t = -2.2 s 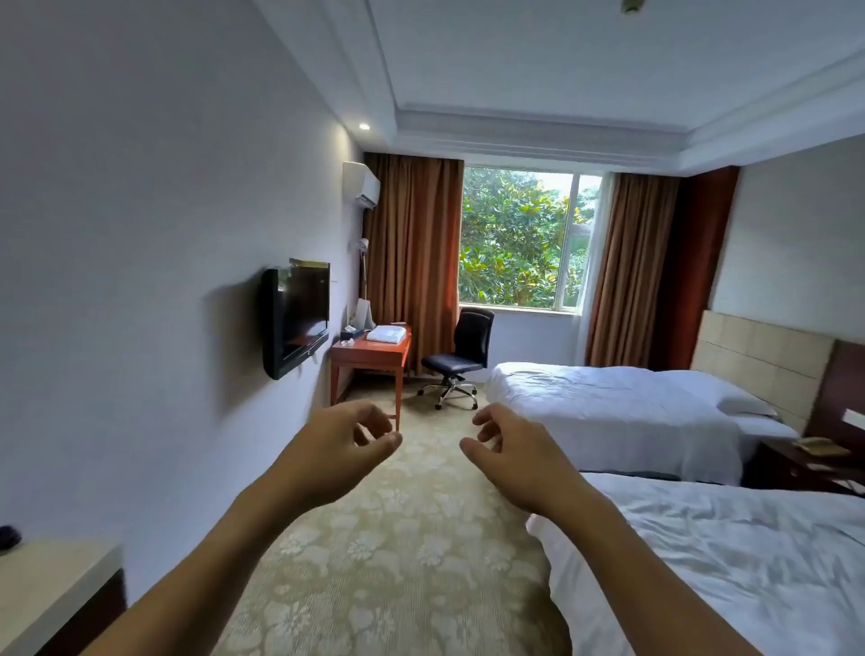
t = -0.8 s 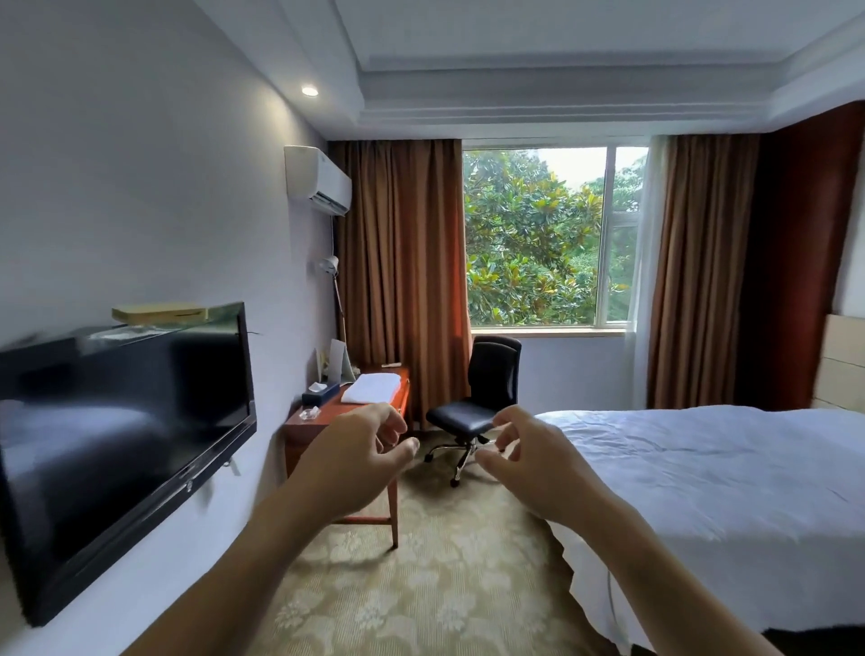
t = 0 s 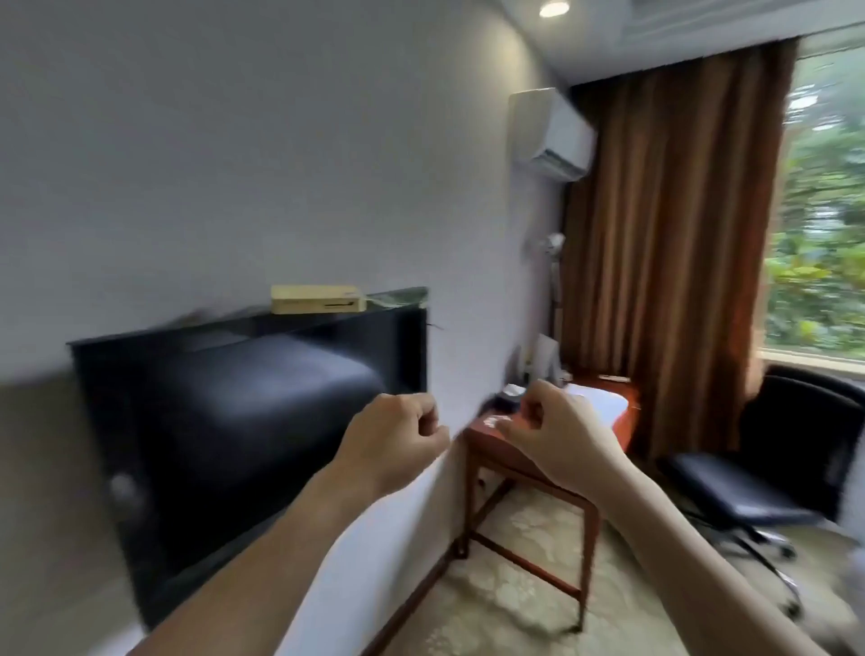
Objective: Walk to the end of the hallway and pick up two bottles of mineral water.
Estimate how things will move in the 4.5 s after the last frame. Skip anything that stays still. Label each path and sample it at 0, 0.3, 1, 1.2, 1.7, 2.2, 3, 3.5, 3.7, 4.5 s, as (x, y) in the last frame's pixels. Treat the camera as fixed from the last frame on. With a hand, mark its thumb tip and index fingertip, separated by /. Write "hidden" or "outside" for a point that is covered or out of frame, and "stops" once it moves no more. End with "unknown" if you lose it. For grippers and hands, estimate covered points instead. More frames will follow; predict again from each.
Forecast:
left hand: (442, 432)/(418, 443) (280, 442)/(267, 445) unknown
right hand: (496, 421)/(527, 421) (322, 417)/(341, 405) unknown

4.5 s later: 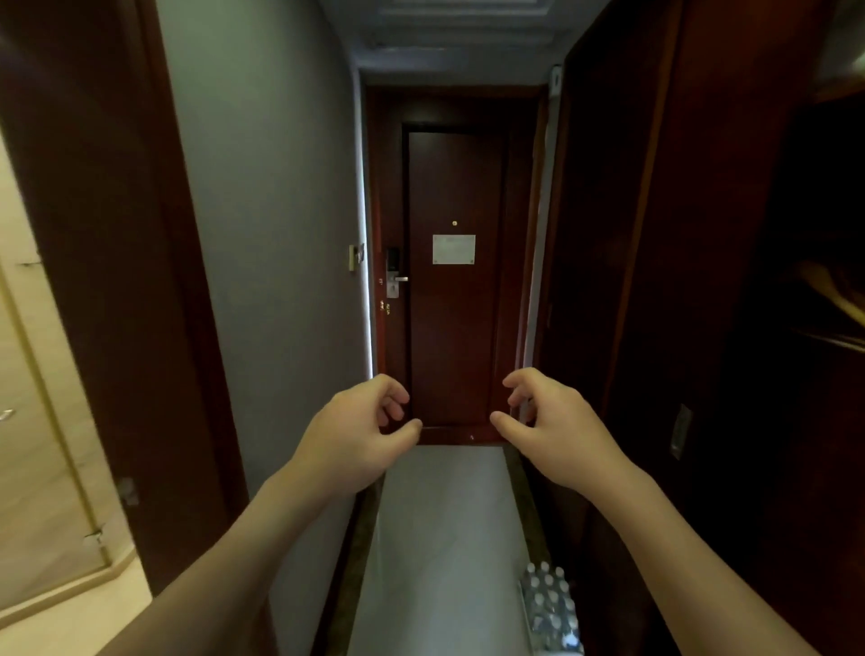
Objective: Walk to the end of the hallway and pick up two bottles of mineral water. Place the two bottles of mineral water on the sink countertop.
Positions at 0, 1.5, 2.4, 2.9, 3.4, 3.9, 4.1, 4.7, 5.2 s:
clear water bottle with white cap: hidden (526, 453) (541, 598) (554, 438) (559, 257) (585, 242) (625, 253) outside hidden
clear water bottle with white cap: hidden (531, 457) (551, 616) (563, 445) (564, 251) (600, 246) (646, 264) outside hidden
left hand: (424, 417)/(413, 399) (542, 409)/(541, 404) (549, 609)/(545, 603) (567, 454)/(564, 451) (596, 255)/(596, 260) (642, 212)/(642, 228) (684, 211)/(682, 230) outside unknown
right hand: (489, 405)/(498, 373) (557, 410)/(566, 403) (547, 620)/(555, 620) (569, 458)/(574, 459) (623, 254)/(619, 264) (666, 215)/(665, 234) (703, 215)/(706, 236) outside unknown

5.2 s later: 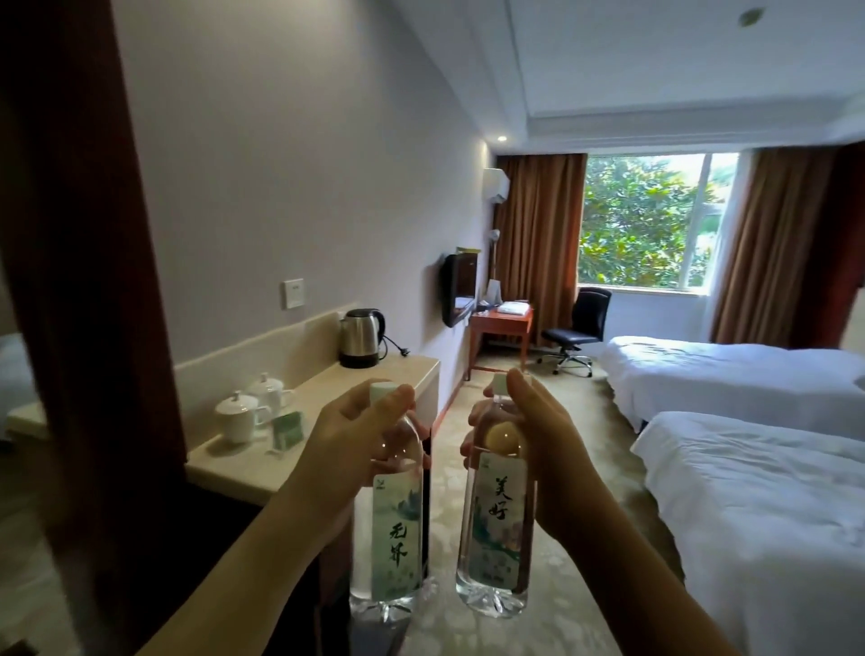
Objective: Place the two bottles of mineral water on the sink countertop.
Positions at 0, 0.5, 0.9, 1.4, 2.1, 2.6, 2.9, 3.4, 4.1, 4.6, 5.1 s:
clear water bottle with white cap: (387, 507) (435, 364) (425, 336) (365, 332) (349, 346) (342, 364) (326, 360) (306, 362) stops
clear water bottle with white cap: (499, 500) (488, 360) (456, 331) (385, 324) (364, 352) (358, 369) (335, 365) (313, 362) stops
left hand: (418, 381)/(419, 402) (453, 306)/(453, 315) (431, 294)/(429, 302) (356, 308)/(351, 315) (340, 343)/(333, 349) (356, 375)/(330, 367) (339, 369)/(316, 366) (320, 371)/(290, 376) (314, 377)/(299, 367) stops
right hand: (498, 371)/(479, 386) (489, 291)/(482, 302) (454, 284)/(449, 295) (373, 300)/(368, 310) (351, 347)/(346, 351) (361, 383)/(354, 371) (343, 383)/(331, 370) (322, 383)/(314, 372) (319, 380)/(315, 359) (316, 380)/(309, 363) (316, 380)/(308, 364)

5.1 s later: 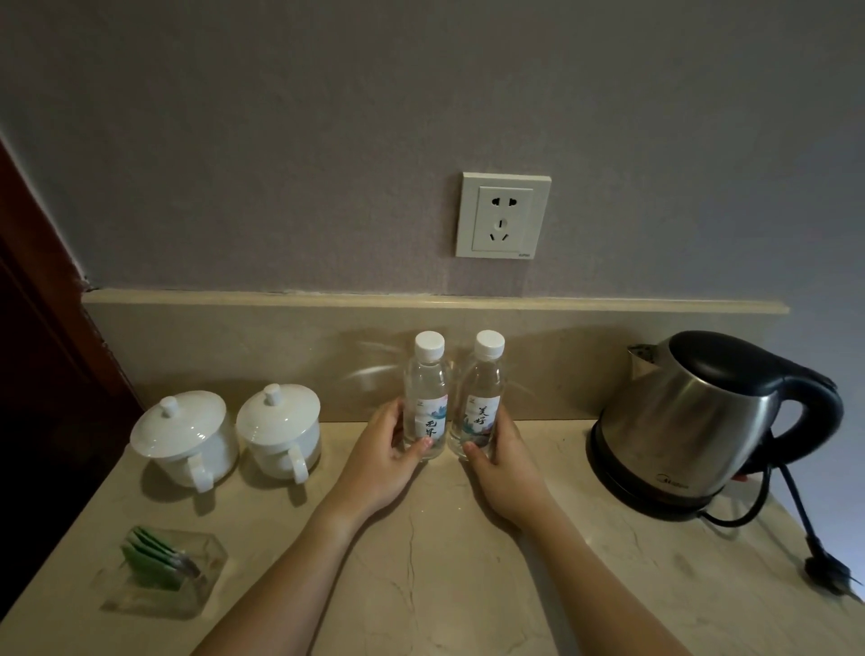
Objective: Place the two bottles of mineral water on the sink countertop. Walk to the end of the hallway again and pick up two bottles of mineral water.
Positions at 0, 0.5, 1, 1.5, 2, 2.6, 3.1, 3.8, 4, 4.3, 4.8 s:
clear water bottle with white cap: (478, 395) (457, 433) stops
left hand: (433, 440)/(425, 392) (324, 419)/(308, 387) unknown
right hand: (462, 447)/(474, 403) (401, 373)/(408, 360) unknown

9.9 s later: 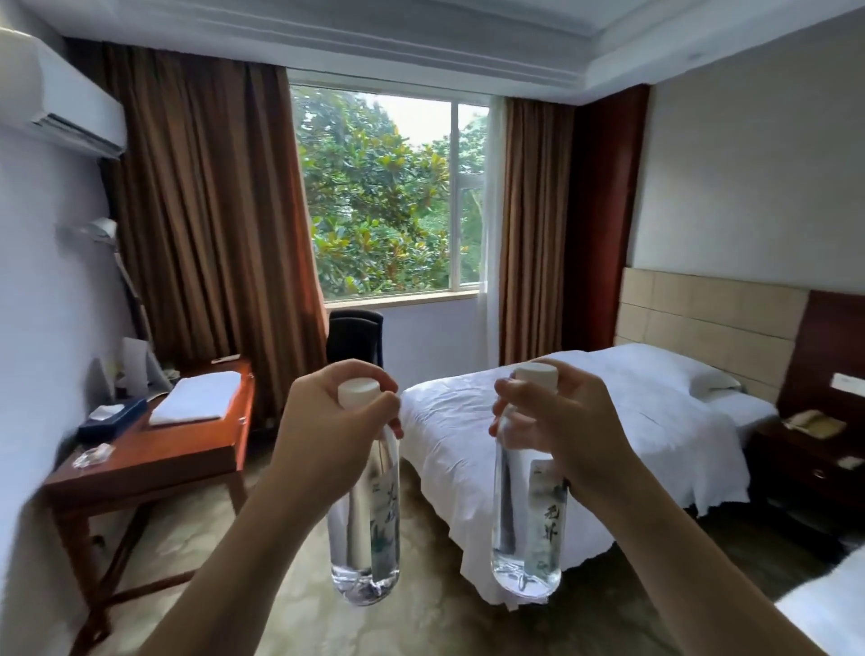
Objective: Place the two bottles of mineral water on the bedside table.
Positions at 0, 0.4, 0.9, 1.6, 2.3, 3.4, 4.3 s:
clear water bottle with white cap: (364, 498) (486, 368) (565, 317) (677, 307) (768, 293) (854, 372) (851, 432)
clear water bottle with white cap: (528, 487) (569, 371) (621, 325) (721, 316) (815, 301) outside outside
left hand: (401, 395)/(410, 387) (505, 321)/(512, 317) (582, 292)/(585, 289) (700, 285)/(702, 280) (785, 277)/(786, 273) outside (861, 434)/(860, 427)
right hand: (498, 376)/(503, 388) (561, 313)/(564, 317) (621, 290)/(621, 291) (732, 286)/(731, 289) (818, 281)/(821, 284) outside outside

